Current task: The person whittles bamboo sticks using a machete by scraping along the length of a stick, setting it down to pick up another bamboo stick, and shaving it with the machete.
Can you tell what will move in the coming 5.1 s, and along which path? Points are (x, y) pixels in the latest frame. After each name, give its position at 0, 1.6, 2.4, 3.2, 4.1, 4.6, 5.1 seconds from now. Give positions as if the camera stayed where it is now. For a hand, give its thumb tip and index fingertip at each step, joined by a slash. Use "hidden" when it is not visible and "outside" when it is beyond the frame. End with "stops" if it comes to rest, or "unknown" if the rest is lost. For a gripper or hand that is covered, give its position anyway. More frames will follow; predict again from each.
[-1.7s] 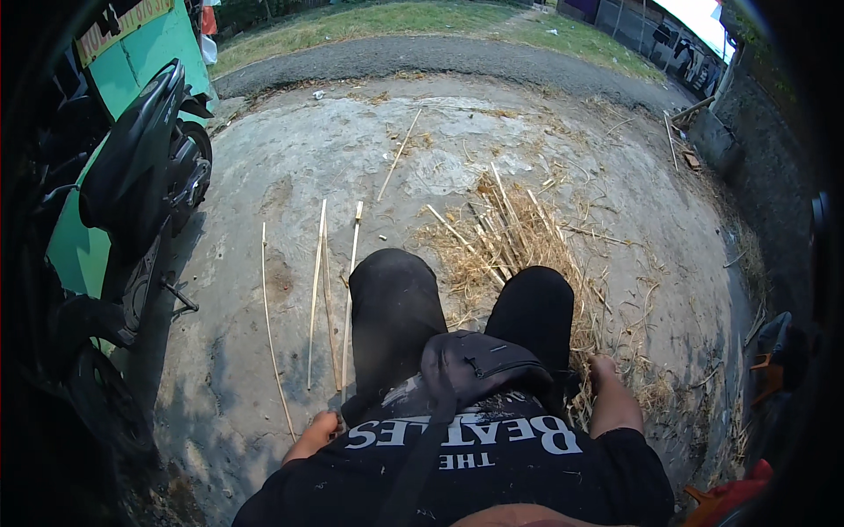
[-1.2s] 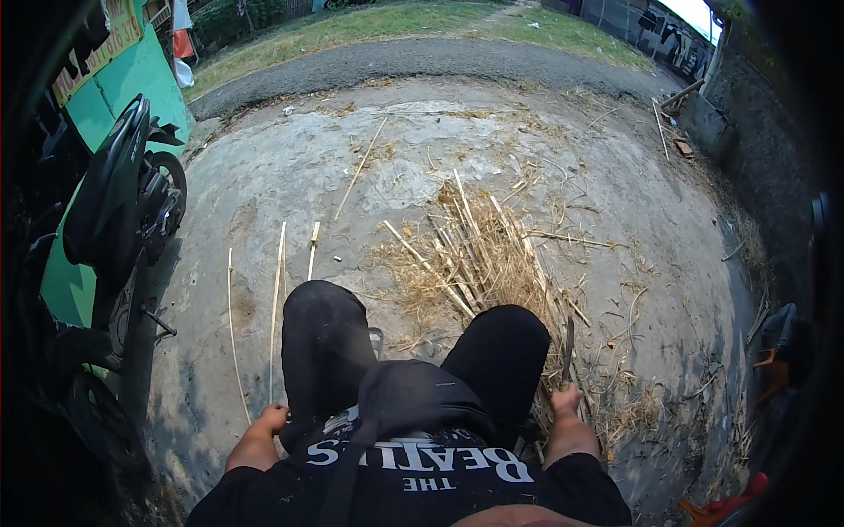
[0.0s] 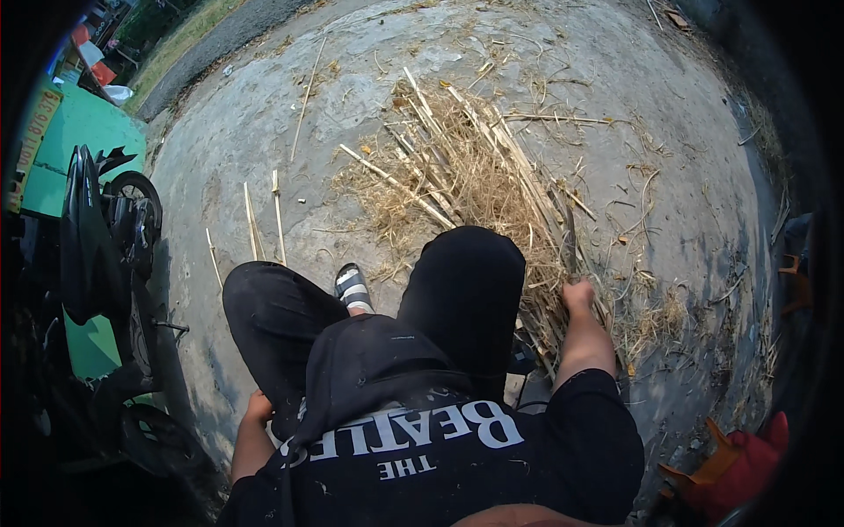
machete: (570, 245) (574, 248) (622, 252) (525, 267) (493, 176) (272, 169) (316, 114)
long bamboo stick: hidden hidden (578, 171) (408, 170) (248, 218) (269, 238) (280, 242)
left hand: (280, 390)/(278, 389) (275, 389)/(277, 394) (288, 201)/(292, 194) (280, 176)/(257, 115) (226, 280)/(216, 287) (249, 355)/(251, 373) (253, 369)/(258, 387)
right hand: (564, 284)/(577, 279) (578, 287)/(586, 281) (616, 322)/(626, 316) (566, 379)/(579, 361) (551, 285)/(569, 267) (337, 185)/(343, 178) (361, 163)/(367, 160)

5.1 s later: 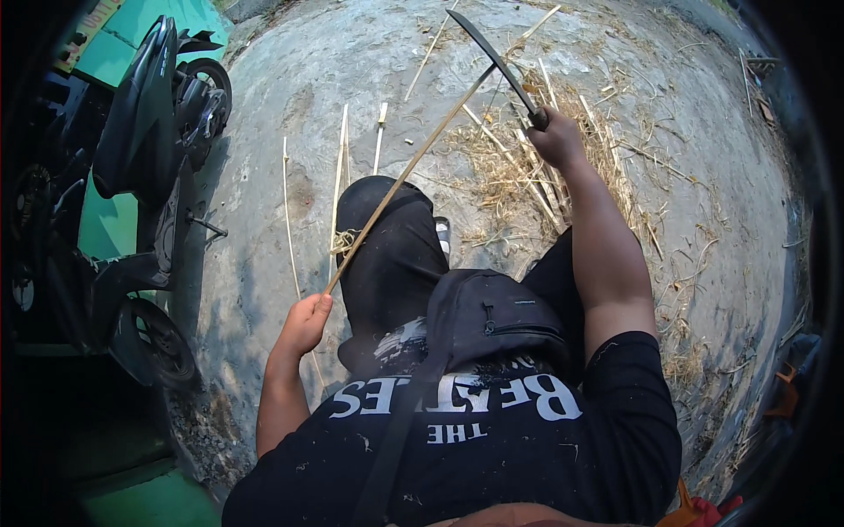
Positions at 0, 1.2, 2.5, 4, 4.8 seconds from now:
machete: (498, 63) (525, 64) (446, 109) (476, 72) (412, 159)
long bamboo stick: (409, 169) (408, 180) (414, 178) (441, 161) (435, 159)
left hand: (329, 294)/(323, 315) (304, 318)/(291, 337) (357, 263)/(339, 285) (384, 219)/(362, 235) (368, 260)/(356, 278)
right hand: (526, 126)/(530, 126) (544, 125)/(550, 122) (505, 162)/(503, 152) (523, 150)/(529, 131) (486, 192)/(484, 180)

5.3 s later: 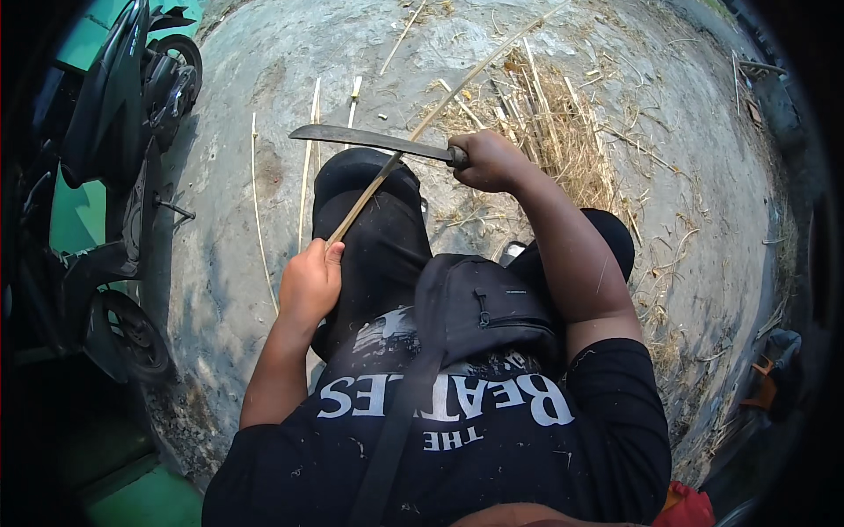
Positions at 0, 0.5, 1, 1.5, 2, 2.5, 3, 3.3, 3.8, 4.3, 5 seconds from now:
machete: (380, 141) (397, 116) (402, 113) (406, 106) (389, 143) (389, 133) (382, 125) (394, 101) (439, 59) (412, 106) (433, 74)
long bamboo stick: (394, 159) (400, 147) (408, 139) (411, 137) (408, 150) (405, 148) (401, 142) (397, 136) (406, 125) (407, 151) (404, 135)
left hand: (341, 242)/(325, 261) (342, 238)/(325, 256) (340, 240)/(325, 257) (340, 238)/(325, 254) (340, 243)/(326, 262) (341, 244)/(323, 261) (339, 240)/(322, 260) (334, 237)/(318, 260) (335, 240)/(322, 261) (323, 263)/(308, 281) (325, 258)/(313, 277)
right hand: (460, 170)/(457, 161) (465, 150)/(465, 146) (473, 159)/(472, 150) (478, 156)/(481, 143) (477, 155)/(486, 149) (479, 145)/(486, 141) (466, 145)/(471, 139) (475, 141)/(479, 135) (491, 123)/(498, 123) (484, 144)/(488, 137) (483, 138)/(485, 132)

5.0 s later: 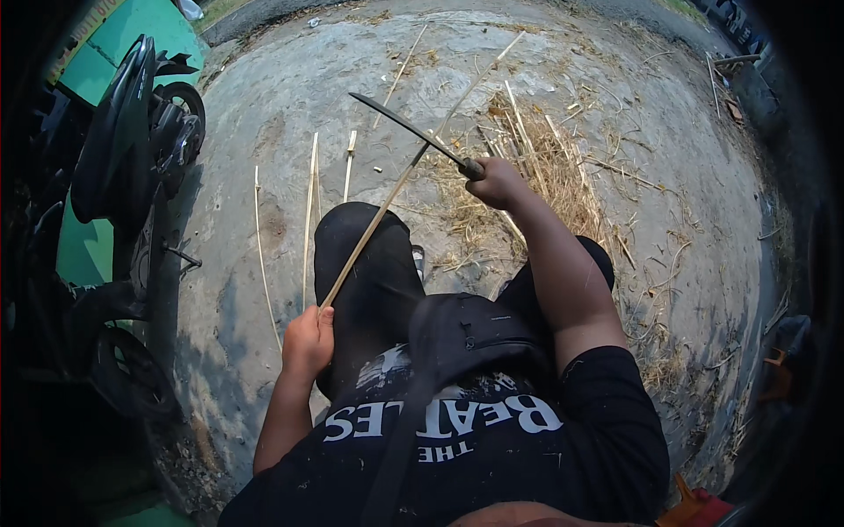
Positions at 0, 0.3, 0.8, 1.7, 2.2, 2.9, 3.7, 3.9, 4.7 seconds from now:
machete: (417, 132) (368, 214) (400, 153) (435, 115) (449, 112) (411, 136) (370, 203) (397, 161) (392, 151)
long bamboo stick: (394, 192) (389, 203) (387, 204) (390, 195) (391, 197) (383, 204) (374, 190) (379, 191) (377, 200)
left hand: (328, 309)/(318, 326) (320, 310)/(324, 331) (322, 308)/(320, 330) (325, 307)/(319, 326) (320, 322)/(307, 340) (291, 342)/(281, 359) (298, 331)/(298, 356) (302, 325)/(303, 352) (304, 323)/(300, 343)
right hand: (466, 188)/(468, 182) (452, 217)/(451, 209) (463, 197)/(464, 190) (477, 172)/(479, 169) (488, 173)/(490, 171) (476, 175)/(482, 172) (452, 196)/(456, 192) (465, 198)/(461, 191) (458, 192)/(456, 187)

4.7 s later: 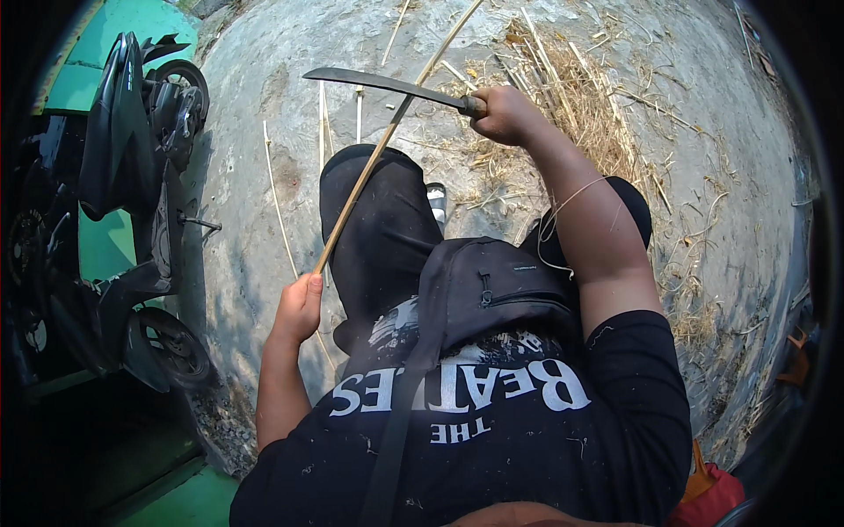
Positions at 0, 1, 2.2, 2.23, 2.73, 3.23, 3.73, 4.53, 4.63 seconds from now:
machete: (396, 86) (441, 49) (377, 149) (388, 107) (381, 121) (375, 142) (383, 112) (358, 163) (376, 126)
long bamboo stick: (385, 140) (399, 135) (401, 134) (399, 128) (396, 135) (397, 139) (397, 137) (385, 144) (389, 141)
right hand: (474, 125)/(472, 119) (497, 98)/(502, 97) (472, 127)/(474, 118) (478, 120)/(481, 113) (474, 119)/(476, 118) (469, 139)/(465, 132) (473, 122)/(475, 118) (455, 144)/(457, 139) (461, 137)/(463, 134)

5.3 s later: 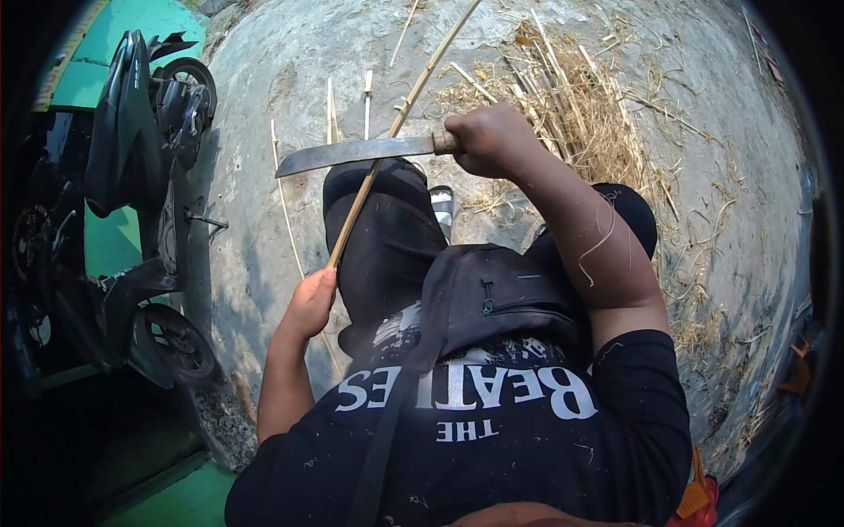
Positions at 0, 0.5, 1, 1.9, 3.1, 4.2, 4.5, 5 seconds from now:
machete: (365, 150) (376, 174) (389, 147) (391, 127) (421, 81) (420, 61) (435, 59) (410, 113)
long bamboo stick: (390, 136) (406, 149) (411, 156) (425, 133) (431, 113) (430, 111) (435, 97) (436, 121)
left hand: (332, 270)/(339, 292) (329, 283)/(329, 309) (324, 298)/(325, 322) (331, 283)/(335, 307) (337, 279)/(332, 297) (341, 280)/(332, 294) stops
right hand: (466, 144)/(467, 139) (471, 133)/(474, 128) (489, 126)/(492, 124) (486, 129)/(491, 122) (505, 122)/(505, 117) (507, 107)/(510, 102) (514, 101)/(519, 98) (506, 115)/(509, 112)

